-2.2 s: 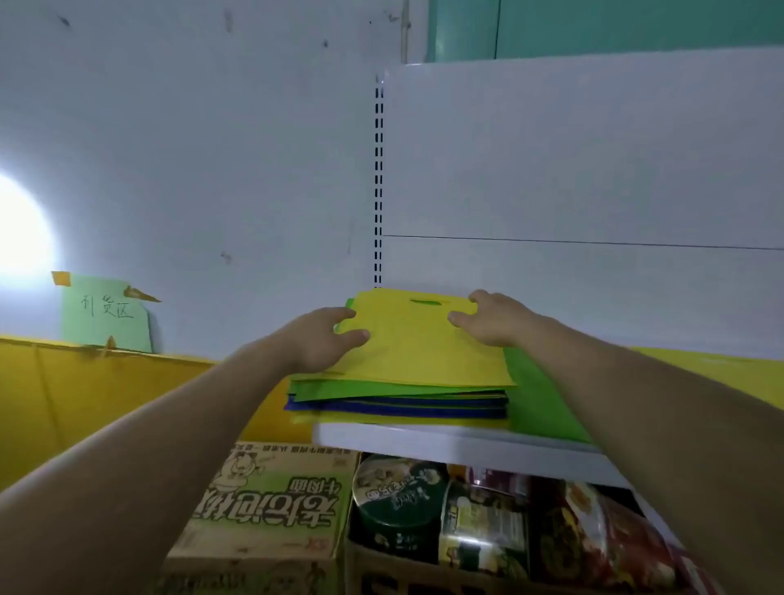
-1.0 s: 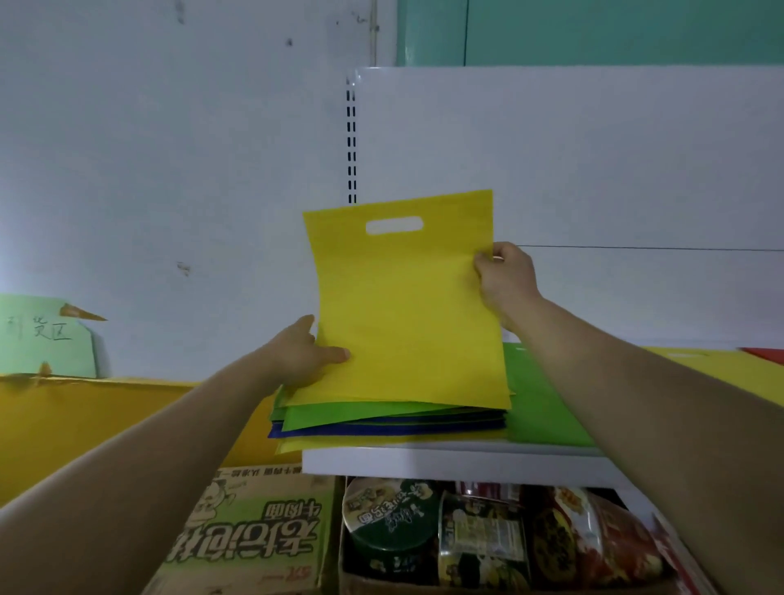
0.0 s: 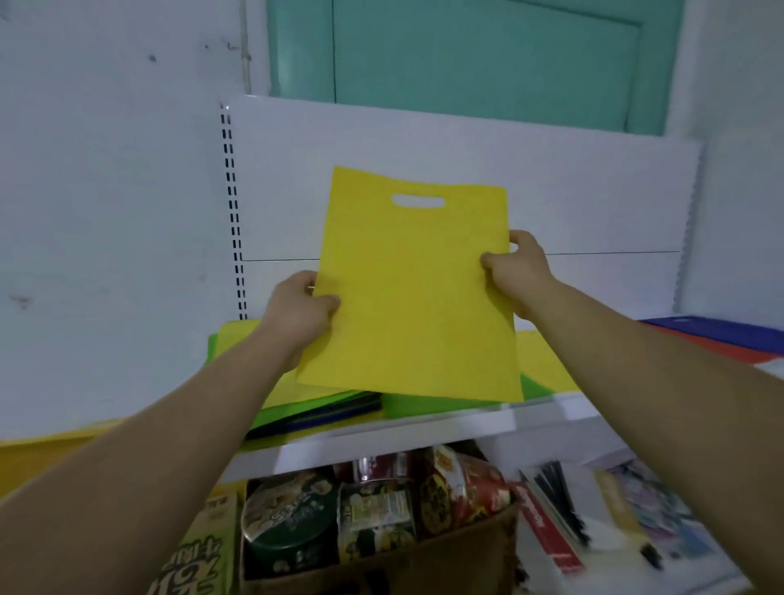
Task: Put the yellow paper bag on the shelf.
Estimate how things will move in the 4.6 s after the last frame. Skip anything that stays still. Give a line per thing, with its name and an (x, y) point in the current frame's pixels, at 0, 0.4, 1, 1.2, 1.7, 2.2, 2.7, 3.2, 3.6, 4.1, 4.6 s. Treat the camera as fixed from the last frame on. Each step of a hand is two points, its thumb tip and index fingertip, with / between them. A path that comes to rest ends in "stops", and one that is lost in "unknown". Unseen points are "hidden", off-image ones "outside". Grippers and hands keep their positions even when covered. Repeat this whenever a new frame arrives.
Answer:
yellow bag with cut-out handle: (414, 290) (552, 300) (535, 305) (525, 308) (514, 361) (527, 363) (531, 364) (520, 350) stops
yellow bag with cut-out handle: (245, 337) (245, 337) (245, 337) (245, 337) (245, 337) (245, 337) (245, 337) (245, 337) (245, 337) (245, 337) (290, 366)
left hand: (335, 291)/(336, 280) (513, 309)/(514, 303) (511, 312)/(503, 301) (512, 316)/(498, 302) (521, 360)/(503, 341) (587, 375)/(542, 363) (597, 392)/(547, 367) (568, 362)/(526, 344) (487, 344)/(447, 322) (279, 370)/(239, 357) (256, 370)/(227, 361)
right hand: (487, 253)/(499, 233) (647, 260)/(651, 243) (609, 270)/(611, 257) (595, 275)/(596, 263) (573, 324)/(570, 311) (570, 341)/(561, 335) (576, 352)/(564, 342) (560, 326)/(547, 316) (493, 314)/(483, 301) (345, 333)/(350, 315) (337, 341)/(354, 324)

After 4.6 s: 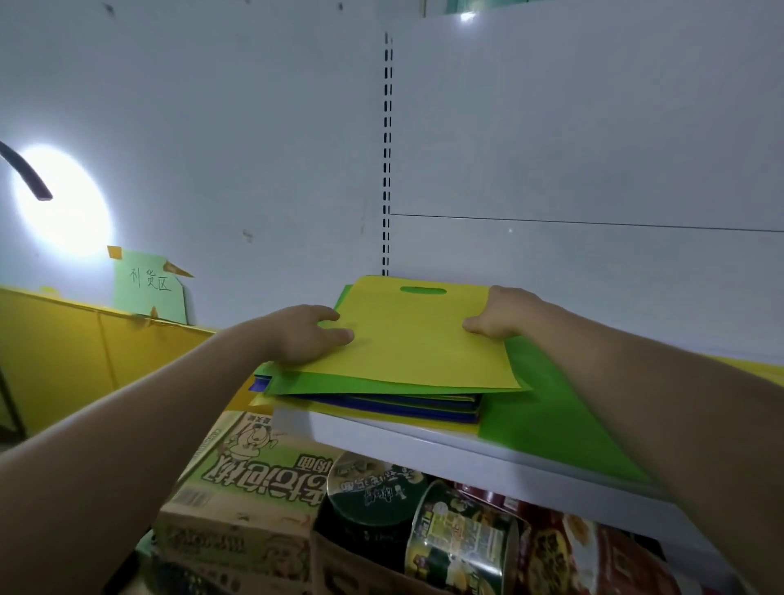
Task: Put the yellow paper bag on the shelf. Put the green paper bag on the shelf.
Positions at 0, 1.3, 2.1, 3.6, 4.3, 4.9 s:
yellow bag with cut-out handle: (410, 334) (621, 276) outside outside (763, 396) (763, 396)
left hand: (356, 331)/(340, 314) (465, 294)/(472, 234) outside outside (658, 400)/(584, 336) (340, 363)/(323, 324)
right hand: (463, 318)/(494, 302) outside outside outside (703, 345)/(692, 315) (428, 322)/(450, 299)

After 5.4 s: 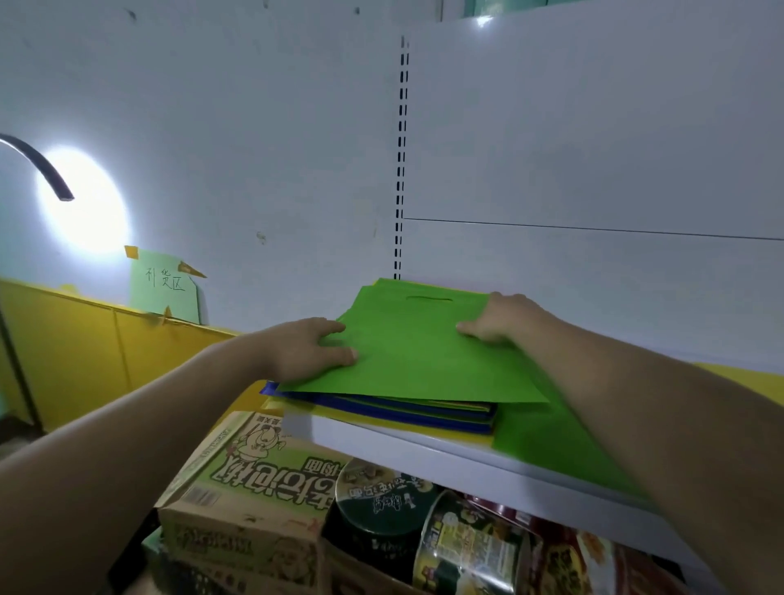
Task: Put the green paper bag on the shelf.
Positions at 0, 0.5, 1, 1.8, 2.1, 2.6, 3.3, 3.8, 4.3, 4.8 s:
green bag with cut-out handle: (414, 343) (417, 331) (413, 295) (625, 341) (661, 400) (632, 428) (632, 424) (597, 436) stops
green bag with cut-out handle: hidden hidden hidden (375, 323) (375, 323) (375, 323) (375, 323) (375, 323) (375, 323) (432, 339)
left hand: (361, 350)/(347, 323) (366, 356)/(345, 331) (352, 333)/(335, 295) (507, 327)/(509, 280) (546, 383)/(541, 346) (544, 412)/(524, 379) (576, 493)/(549, 418) (563, 406)/(541, 356) (364, 346)/(354, 320) (338, 350)/(339, 327)
right hand: (455, 325)/(497, 302) (510, 295)/(509, 289) (522, 223)/(518, 224) (767, 289)/(772, 256) (766, 353)/(753, 333) (685, 392)/(692, 357) (636, 401)/(646, 383) (613, 352)/(623, 333) (464, 317)/(497, 308) (482, 335)/(518, 305)

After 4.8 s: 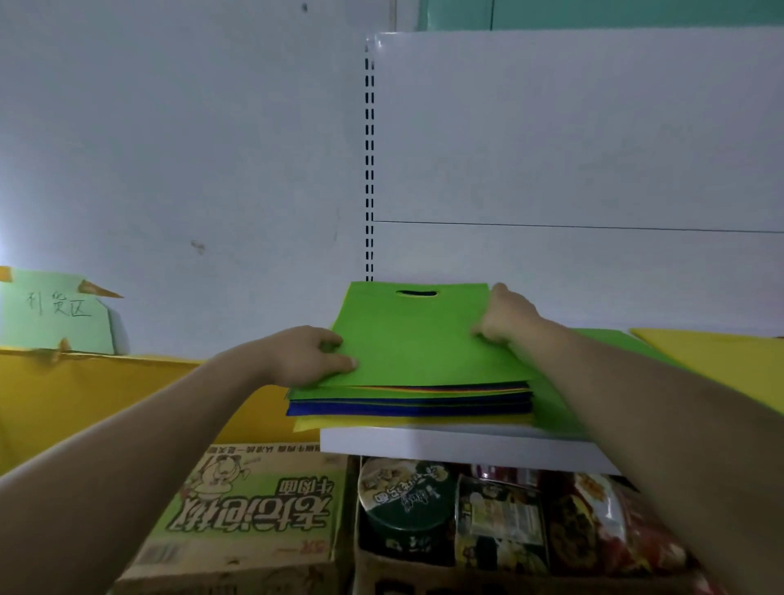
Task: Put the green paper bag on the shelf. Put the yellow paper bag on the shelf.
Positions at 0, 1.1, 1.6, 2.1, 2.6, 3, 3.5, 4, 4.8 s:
green bag with cut-out handle: (414, 336) (506, 256) (586, 328) (581, 375) (602, 380) (602, 381) (585, 382) stops
yellow bag with cut-out handle: hidden (437, 339) (437, 339) (437, 339) (437, 339) (437, 339) (437, 339) (415, 334) (473, 257)
left hand: (360, 358)/(344, 335) (415, 298)/(411, 258) (541, 346)/(529, 311) (583, 409)/(546, 381) (596, 440)/(555, 387) (596, 425)/(559, 374) (462, 360)/(436, 327) (354, 353)/(333, 332) (383, 290)/(360, 280)
right hand: (474, 327)/(499, 297) (608, 220)/(596, 223) (687, 294)/(687, 299) (628, 360)/(634, 341) (626, 366)/(627, 353) (611, 360)/(613, 347) (484, 319)/(494, 297) (459, 331)/(495, 310) (559, 225)/(557, 226)

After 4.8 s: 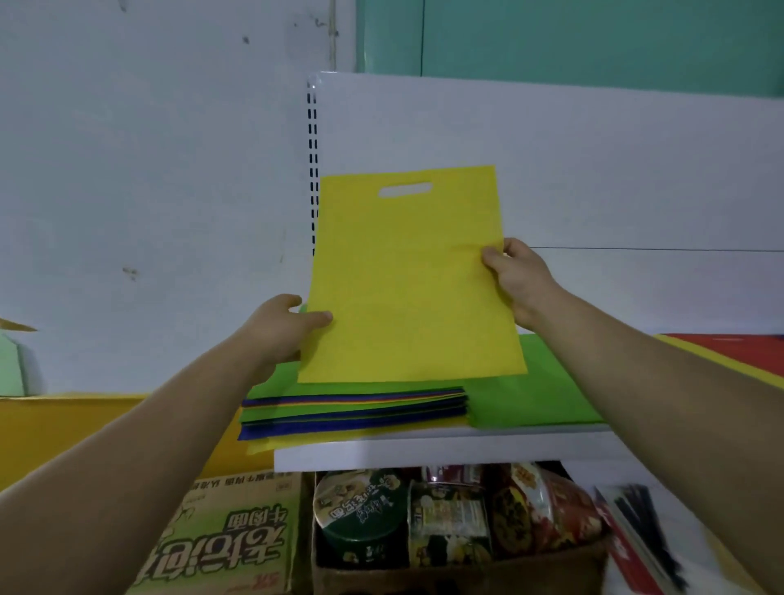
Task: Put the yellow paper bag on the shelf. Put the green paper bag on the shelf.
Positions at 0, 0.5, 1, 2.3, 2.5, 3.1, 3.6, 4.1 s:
yellow bag with cut-out handle: (410, 278) (637, 279) outside (653, 377) (642, 377) (631, 376) (588, 357) (588, 357)
left hand: (330, 311)/(308, 302) (538, 319)/(530, 289) (770, 346)/(754, 316) (755, 428)/(686, 391) (740, 424)/(679, 387) (728, 408)/(666, 372) (592, 403)/(537, 359) (370, 387)/(329, 355)
right hand: (482, 248)/(481, 249) (758, 247)/(758, 256) outside (716, 365)/(701, 358) (713, 365)/(696, 355) (701, 353)/(687, 340) (583, 327)/(569, 308) (416, 337)/(421, 317)

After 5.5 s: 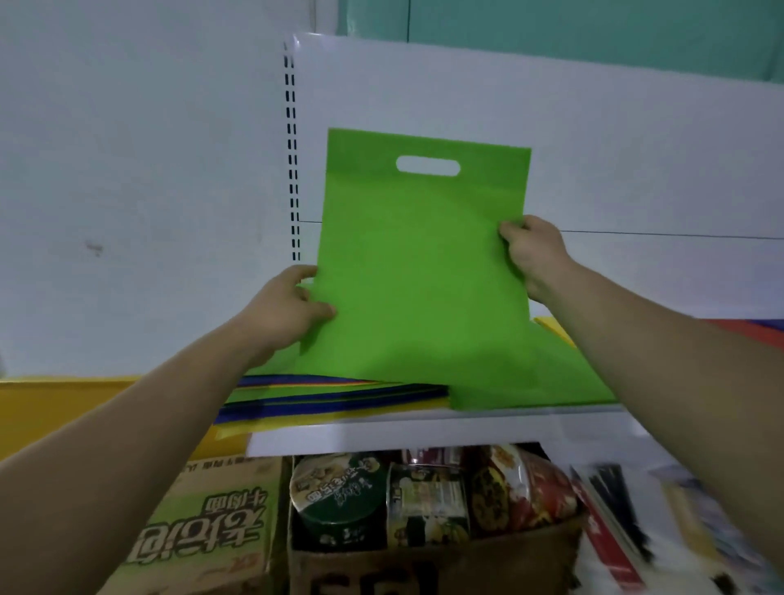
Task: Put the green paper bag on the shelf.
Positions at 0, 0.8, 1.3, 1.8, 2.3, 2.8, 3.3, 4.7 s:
green bag with cut-out handle: (423, 261) (778, 330) (568, 327) (521, 361) (531, 361) (509, 370) stops
green bag with cut-out handle: (284, 363) (284, 363) (284, 363) (284, 363) (284, 363) (284, 363) (284, 363) (410, 285)
left hand: (334, 309)/(321, 274) (641, 340)/(621, 296) (488, 330)/(481, 289) (469, 368)/(458, 341) (533, 410)/(492, 368) (516, 358)/(475, 329) (359, 343)/(325, 326) (336, 306)/(307, 288)
right hand: (499, 224)/(492, 227) outside (616, 289)/(618, 290) (552, 332)/(554, 318) (533, 338)/(529, 336) (514, 316)/(509, 303) (417, 309)/(421, 291) (481, 218)/(474, 221)

